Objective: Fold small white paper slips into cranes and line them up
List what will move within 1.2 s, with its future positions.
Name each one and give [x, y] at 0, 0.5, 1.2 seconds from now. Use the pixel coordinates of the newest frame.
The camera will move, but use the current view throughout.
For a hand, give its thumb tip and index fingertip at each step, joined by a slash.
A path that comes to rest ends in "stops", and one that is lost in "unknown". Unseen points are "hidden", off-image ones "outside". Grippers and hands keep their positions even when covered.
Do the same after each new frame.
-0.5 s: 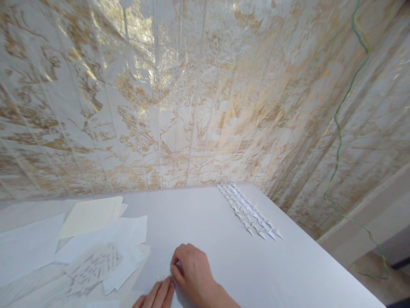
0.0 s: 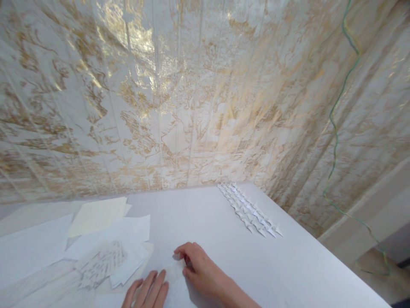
small folded white paper slip: [174, 271] [173, 277] outside
right hand: [190, 275]/[174, 258] [184, 274]/[174, 263] outside

